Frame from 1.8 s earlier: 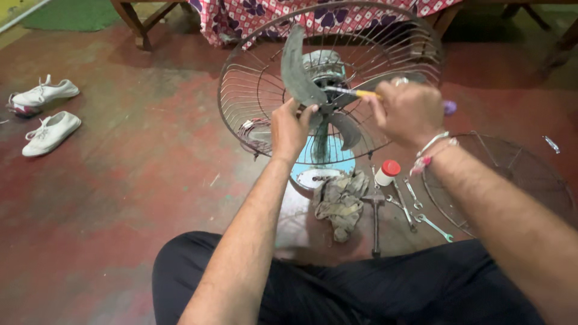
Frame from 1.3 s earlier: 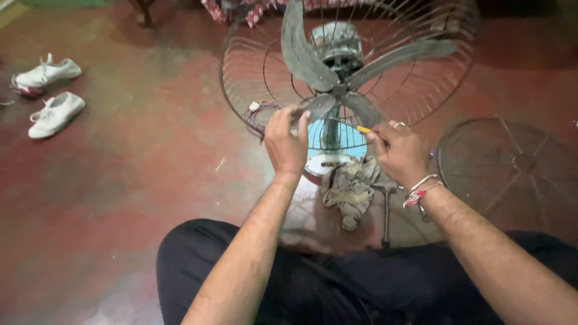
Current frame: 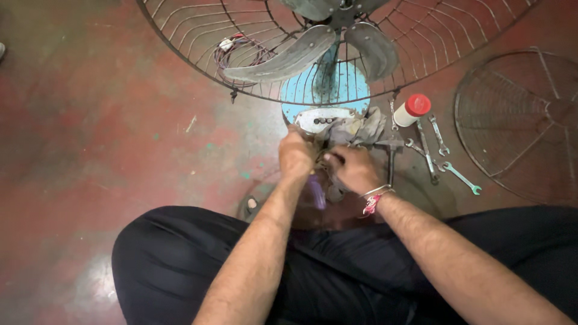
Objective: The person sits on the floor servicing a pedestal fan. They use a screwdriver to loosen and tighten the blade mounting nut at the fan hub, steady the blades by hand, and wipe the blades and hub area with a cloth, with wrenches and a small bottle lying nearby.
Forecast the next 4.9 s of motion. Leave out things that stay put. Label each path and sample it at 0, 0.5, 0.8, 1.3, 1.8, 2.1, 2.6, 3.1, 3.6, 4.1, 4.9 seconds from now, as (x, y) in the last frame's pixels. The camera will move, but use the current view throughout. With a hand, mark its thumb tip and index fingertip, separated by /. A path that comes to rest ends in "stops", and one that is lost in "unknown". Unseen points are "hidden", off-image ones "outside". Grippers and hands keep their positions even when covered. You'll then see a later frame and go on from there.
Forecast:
yellow and purple screwdriver: (312, 181) (304, 193) (315, 191) (319, 183) stops
dirty grey cloth: (354, 135) (340, 145) (335, 142) (369, 81) outside (363, 10) outside outside outside (332, 35) (367, 32)
pedestal fan with grey blades and wire guard: (343, 18) (343, 18) (343, 18) (343, 18) (339, 12) (337, 6) (339, 3) (338, 7) (336, 8) (343, 0) (339, 11)
left hand: (308, 143)/(302, 136) (300, 153)/(296, 148) (310, 154)/(305, 143) (302, 79)/(286, 62) outside (320, 5)/(311, 11) outside (328, 1)/outside (320, 8)/outside (301, 36)/(311, 18) (286, 28)/(307, 50)
right hand: (326, 158)/(330, 153) (352, 150)/(350, 133) (349, 140)/(353, 121) (384, 86)/(406, 63) outside (368, 35)/outside (381, 18)/outside outside (396, 10)/outside (358, 68)/(342, 29) (376, 59)/(384, 16)

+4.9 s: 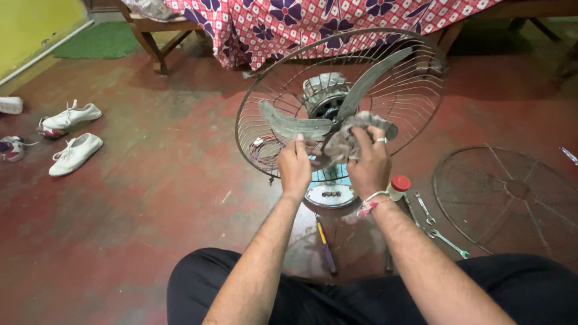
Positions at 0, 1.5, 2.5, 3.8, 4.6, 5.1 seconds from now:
dirty grey cloth: (350, 137) (370, 113) (359, 145) (358, 136) (369, 146) (374, 109)
left hand: (301, 136)/(314, 147) (326, 122)/(323, 120) stops
right hand: (356, 152)/(356, 130) (367, 135)/(375, 108) (356, 165)/(358, 138) (363, 158)/(351, 141) (376, 159)/(371, 142) (370, 114)/(389, 96)

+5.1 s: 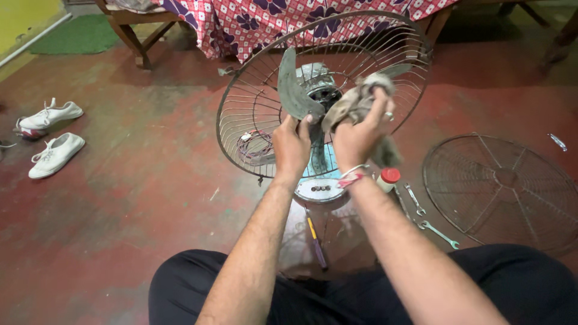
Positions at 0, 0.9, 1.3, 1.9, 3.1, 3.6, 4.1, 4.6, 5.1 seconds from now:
dirty grey cloth: (359, 100) (322, 117) (299, 69) (345, 134) (311, 167) (320, 151) (324, 133) (340, 121) (343, 118)
left hand: (309, 116)/(305, 114) (304, 117)/(304, 109) (306, 119)/(301, 95) (301, 122)/(305, 125) (293, 114)/(303, 127) (294, 114)/(299, 131) (291, 117)/(301, 129) (310, 130)/(303, 134) (316, 118)/(318, 99)
right hand: (355, 105)/(373, 87) (326, 134)/(318, 111) (311, 102)/(291, 79) (345, 150)/(348, 126) (312, 173)/(310, 152) (312, 170)/(301, 153) (330, 158)/(324, 131) (342, 139)/(345, 110) (341, 144)/(340, 114)

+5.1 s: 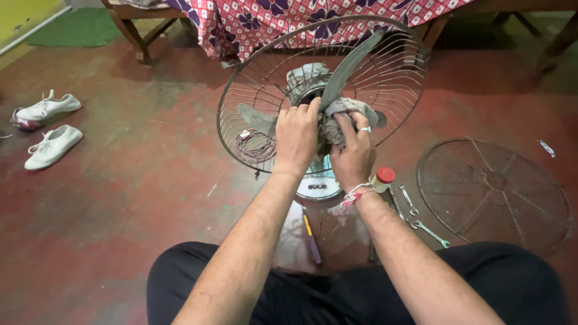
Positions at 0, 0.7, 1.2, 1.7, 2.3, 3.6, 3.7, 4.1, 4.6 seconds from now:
dirty grey cloth: (341, 117) (356, 146) (337, 124) (352, 98) (337, 108) (348, 116) (362, 119) (350, 107) (344, 124)
left hand: (315, 116)/(318, 98) (320, 112)/(317, 109) (318, 110)/(316, 107) (317, 111)/(311, 92) (311, 119)/(322, 84) (316, 111)/(320, 89) (316, 109)/(320, 88) (316, 110)/(318, 90) (313, 114)/(308, 103)
right hand: (338, 143)/(339, 114) (362, 151)/(360, 129) (343, 135)/(340, 116) (359, 104)/(370, 82) (351, 124)/(339, 99) (356, 129)/(359, 110) (375, 126)/(380, 107) (352, 126)/(353, 110) (344, 143)/(341, 125)

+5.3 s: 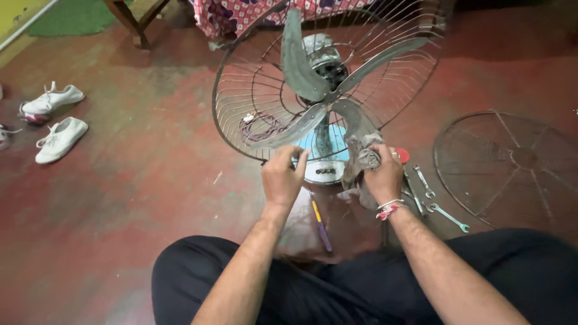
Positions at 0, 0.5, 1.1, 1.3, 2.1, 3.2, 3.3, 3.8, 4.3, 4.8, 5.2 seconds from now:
dirty grey cloth: (362, 157) (299, 160) (324, 152) (282, 159) (285, 160) (408, 75) (403, 84) (393, 114) (403, 116) outside (414, 45)
pedestal fan with grey blades and wire guard: (331, 98) (334, 101) (339, 99) (340, 99) (339, 100) (332, 100) (331, 100) (329, 101) (334, 91) (340, 88) (338, 88)
left hand: (306, 152)/(299, 151) (276, 160)/(278, 168) (276, 155)/(280, 163) (275, 161)/(276, 167) (274, 159)/(277, 165) (301, 156)/(296, 159) (297, 155)/(291, 154) (305, 155)/(299, 152) (328, 112)/(327, 102) (327, 1)/outside (315, 7)/outside
right hand: (368, 161)/(371, 148) (307, 166)/(293, 145) (334, 163)/(323, 146) (300, 165)/(286, 148) (302, 162)/(286, 149) (405, 98)/(414, 60) (394, 105)/(405, 72) (406, 125)/(410, 95) (416, 121)/(422, 96) (401, 9)/outside (420, 44)/(412, 27)

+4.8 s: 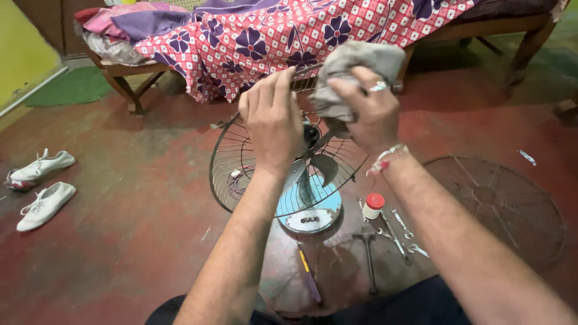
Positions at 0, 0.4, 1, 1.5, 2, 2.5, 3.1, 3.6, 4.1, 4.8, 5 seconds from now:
dirty grey cloth: (350, 75) (368, 113) (309, 106) (287, 118) (276, 108) (253, 135) (242, 160) (229, 166) (255, 203) (264, 200) (272, 205)
pedestal fan with grey blades and wire guard: (308, 153) (306, 154) (295, 151) (300, 151) (300, 157) (297, 161) stops
left hand: (291, 93)/(288, 66) (282, 98)/(286, 73) (258, 104)/(268, 77) (263, 106)/(274, 72) (257, 97)/(272, 73) (236, 108)/(229, 81) (222, 137)/(217, 129) (212, 165)/(206, 146) (212, 165)/(204, 147) (212, 199)/(202, 180) (215, 201)/(208, 184)
right hand: (349, 94)/(337, 79) (373, 113)/(364, 101) (324, 106)/(335, 86) (268, 135)/(265, 122) (250, 115)/(268, 107) (256, 145)/(262, 123) (225, 180)/(221, 166) (232, 185)/(227, 166) (268, 214)/(262, 205) (260, 216)/(256, 210) (267, 221)/(264, 212)

